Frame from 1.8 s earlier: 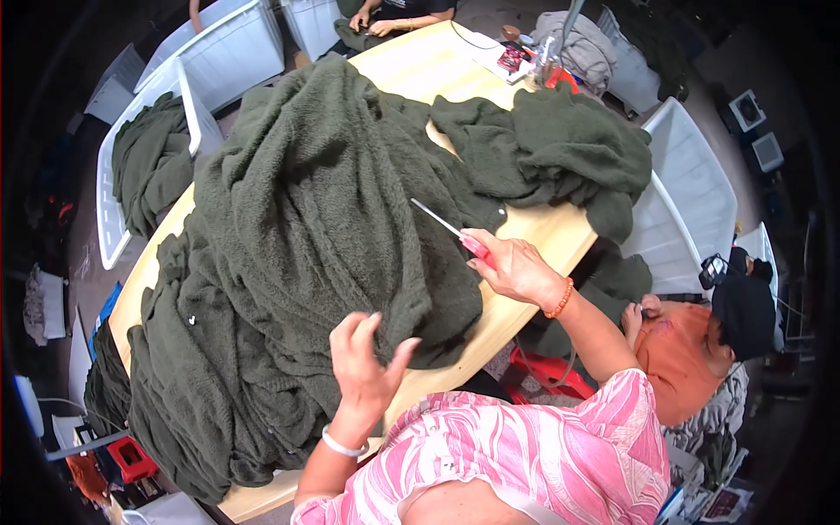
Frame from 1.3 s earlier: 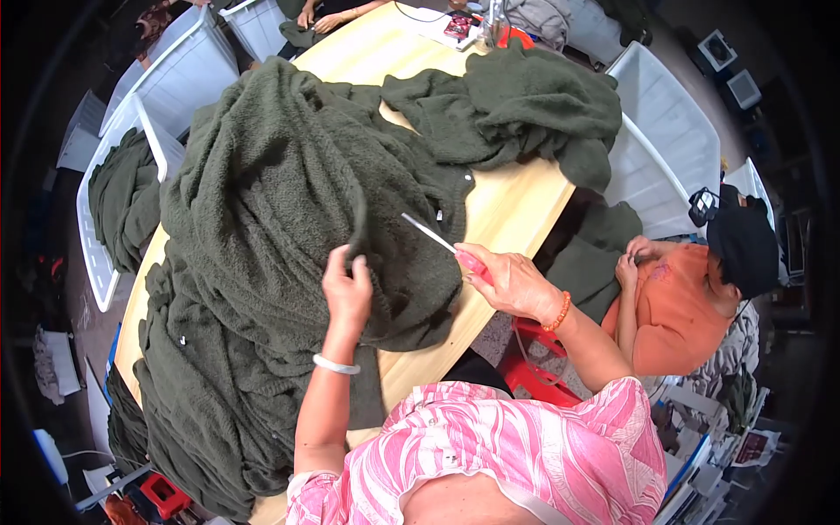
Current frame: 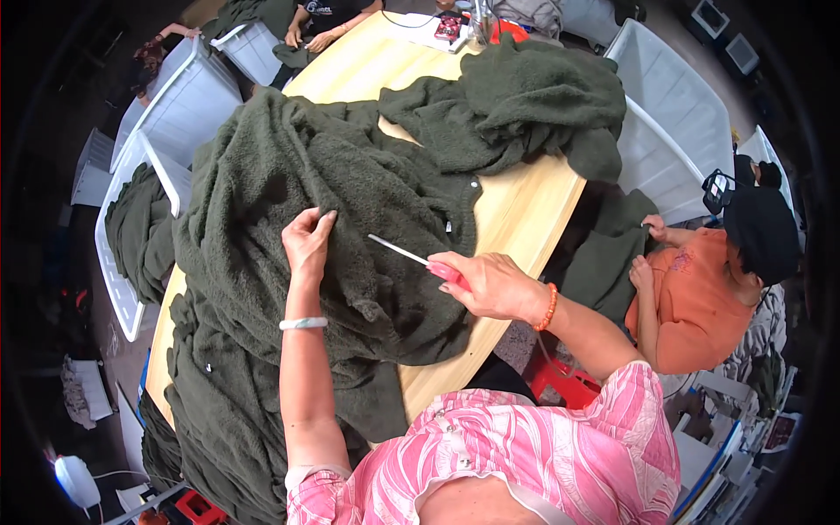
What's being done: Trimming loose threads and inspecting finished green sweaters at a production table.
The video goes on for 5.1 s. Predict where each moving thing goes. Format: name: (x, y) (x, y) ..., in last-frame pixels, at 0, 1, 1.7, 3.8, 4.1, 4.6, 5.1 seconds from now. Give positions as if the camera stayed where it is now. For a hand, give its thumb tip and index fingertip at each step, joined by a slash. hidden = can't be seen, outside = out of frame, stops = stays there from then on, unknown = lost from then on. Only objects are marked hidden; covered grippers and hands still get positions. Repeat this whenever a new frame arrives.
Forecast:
red-handled air gun with metal nozzle: (438, 269) (416, 308) (369, 301) (426, 248) (443, 342) (410, 382) (428, 388)
dark green buttoned sweater: (302, 217) (300, 221) (282, 268) (300, 259) (313, 267) (324, 291) (326, 294)
left hand: (331, 213)/(330, 210) (313, 233)/(313, 226) (369, 329)/(362, 315) (403, 362)/(331, 331) (341, 347)/(340, 337) (352, 344)/(357, 348) (337, 347)/(337, 341)
right hand: (446, 287)/(437, 259) (429, 320)/(416, 299) (376, 338)/(361, 293) (433, 273)/(418, 239) (449, 363)/(435, 334) (419, 400)/(411, 376) (436, 404)/(430, 385)

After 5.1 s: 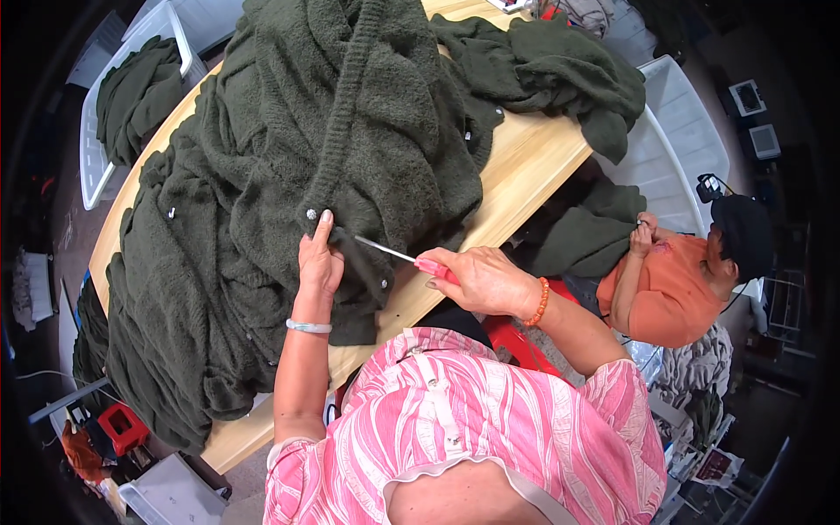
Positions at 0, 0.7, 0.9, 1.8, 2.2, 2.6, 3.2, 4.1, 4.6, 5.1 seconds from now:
red-handled air gun with metal nozzle: (428, 266) (446, 291) (443, 296) (442, 307) (433, 304) (440, 300) (433, 286) (422, 285) (430, 294) (437, 312)
dark green buttoned sweater: (348, 138) (348, 148) (345, 151) (349, 153) (349, 154) (349, 158) (348, 156) (352, 151) (356, 160) (352, 162)
left hand: (330, 212)/(329, 208) (355, 258)/(357, 263) (342, 259)/(351, 255) (376, 295)/(373, 283) (360, 284)/(365, 283) (372, 300)/(376, 292) (374, 287)/(361, 283) (353, 253)/(353, 249) (349, 254)/(351, 249) (365, 286)/(368, 284)
right hand: (434, 285)/(430, 264) (450, 311)/(451, 296) (448, 316)/(445, 289) (451, 325)/(444, 304) (441, 318)/(439, 299) (448, 315)/(447, 296) (442, 301)/(436, 279) (431, 299)/(429, 277) (441, 312)/(439, 292) (449, 327)/(448, 309)

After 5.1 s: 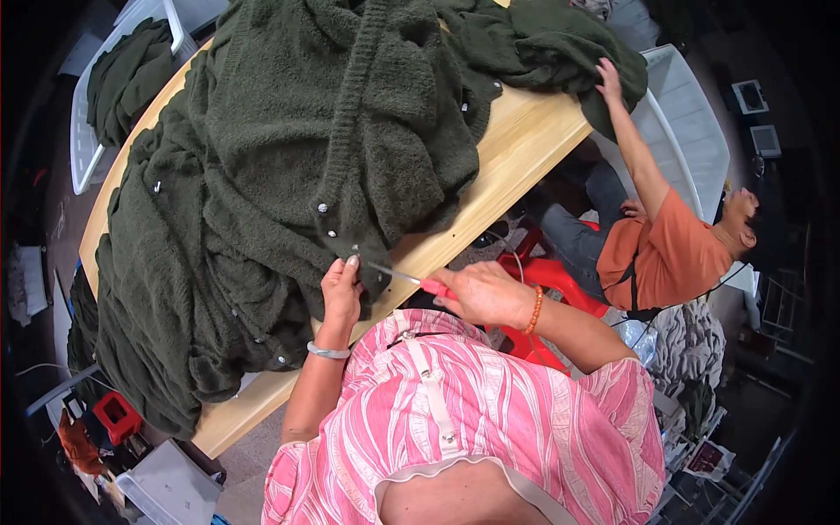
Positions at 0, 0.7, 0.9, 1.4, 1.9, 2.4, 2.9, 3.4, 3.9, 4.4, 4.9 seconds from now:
red-handled air gun with metal nozzle: (430, 285) (448, 263) (464, 238) (521, 164) (559, 112) (582, 79) (522, 70) (481, 93) (477, 119) (402, 107) (381, 156)
dark green buttoned sweater: (344, 131) (359, 96) (359, 77) (416, 38) outside (583, 55) stops
left hand: (355, 260)/(358, 257) (334, 215)/(325, 209) (359, 119)/(330, 98) (533, 353)/(547, 341) (678, 74)/(689, 63) (450, 24)/(449, 4) (292, 63)/(278, 56) (340, 255)/(320, 234) (340, 113)/(341, 90) (305, 121)/(305, 112) (297, 128)/(299, 118)
right hand: (443, 300)/(442, 282) (454, 282)/(446, 258) (470, 257)/(466, 236) (472, 245)/(460, 225) (700, 26)/(694, 8) (575, 81)/(575, 72) (519, 80)/(516, 59) (480, 109)/(477, 84) (479, 141)/(470, 104) (409, 124)/(406, 103) (397, 172)/(391, 156)

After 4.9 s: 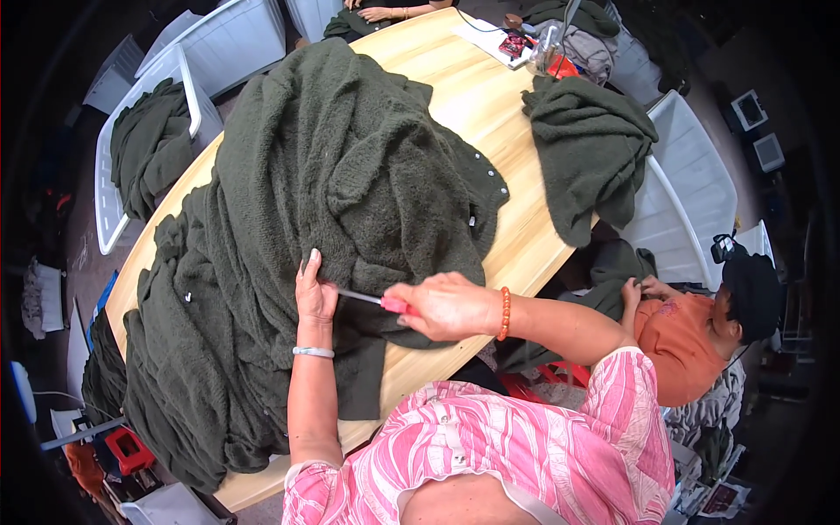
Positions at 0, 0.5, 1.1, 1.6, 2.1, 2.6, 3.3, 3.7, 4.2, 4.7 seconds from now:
red-handled air gun with metal nozzle: (391, 303) (396, 257) (398, 211) (387, 188) (383, 255) (391, 291) (429, 275) (414, 276) (395, 275) (403, 287)
left hand: (316, 254)/(317, 241) (313, 191)/(297, 180) (332, 159)/(321, 148) (329, 173)/(323, 169) (322, 183)/(321, 176) (368, 284)/(367, 277) (361, 221)/(332, 213) (324, 233)/(324, 221) (324, 244)/(325, 235) (325, 249)/(328, 242)
right hand: (405, 320)/(400, 301) (403, 277)/(398, 252) (402, 234)/(398, 206) (397, 206)/(397, 187) (396, 272)/(394, 255) (401, 313)/(379, 277) (429, 299)/(420, 258) (419, 297)/(409, 262) (401, 298)/(394, 267) (410, 311)/(402, 282)

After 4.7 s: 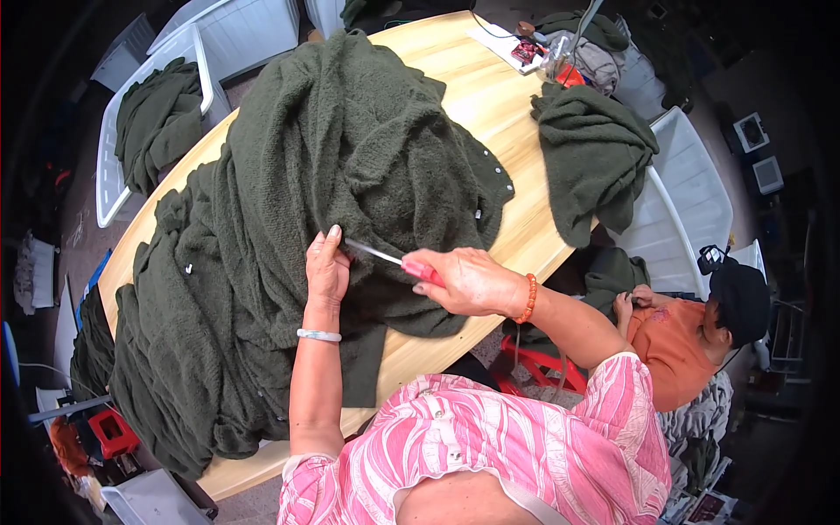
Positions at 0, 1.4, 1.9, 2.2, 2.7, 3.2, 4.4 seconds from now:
red-handled air gun with metal nozzle: (413, 266) (448, 226) (484, 246) (470, 271) (459, 259) (453, 226) (410, 166)
dark green buttoned sweater: (348, 177) (307, 188) (354, 158) (343, 167) (343, 171) (350, 162) (327, 164)
left hand: (334, 227)/(337, 221) (185, 232)/(181, 237) (400, 205)/(391, 176) (400, 226)/(399, 183) (391, 221)/(392, 185) (370, 162)/(361, 139) (317, 125)/(313, 126)
right hand: (419, 290)/(413, 262) (436, 249)/(431, 228) (476, 262)/(478, 251) (467, 285)/(474, 273) (461, 274)/(471, 266) (453, 246)/(459, 236) (415, 183)/(425, 174)

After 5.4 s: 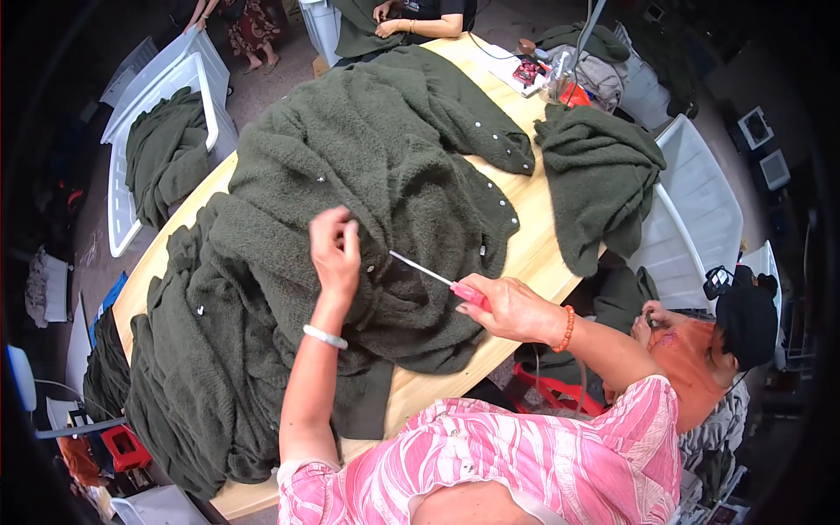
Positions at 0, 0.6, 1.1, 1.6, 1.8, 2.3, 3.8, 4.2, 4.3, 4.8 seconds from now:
red-handled air gun with metal nozzle: (462, 290) (438, 264) (462, 306) (384, 350) hidden hidden (520, 361) (520, 331) (515, 328) (434, 325)
dark green buttoned sweater: (335, 217) (336, 212) (330, 227) (309, 294) (355, 364) (607, 80) (604, 158) stops
dark green buttoned sweater: (457, 101) (457, 101) (457, 101) (457, 101) (457, 101) (457, 101) (480, 75) (325, 44) (323, 103) (343, 213)
left hand: (355, 225)/(345, 212) (352, 227)/(349, 193) (387, 294)/(367, 257) (322, 386)/(323, 367) (343, 414)/(340, 397) (575, 170)/(601, 134) (506, 121)/(498, 124) (176, 83)/(220, 35) (237, 201)/(261, 159) (347, 274)/(355, 263)
right hand: (464, 310)/(470, 296) (443, 280)/(454, 269) (465, 325)/(468, 307) (398, 367)/(401, 348) (354, 352)/(327, 331) (639, 83)/(634, 47) (513, 375)/(502, 377) (511, 349)/(501, 339) (509, 346)/(498, 328) (448, 352)/(452, 328)

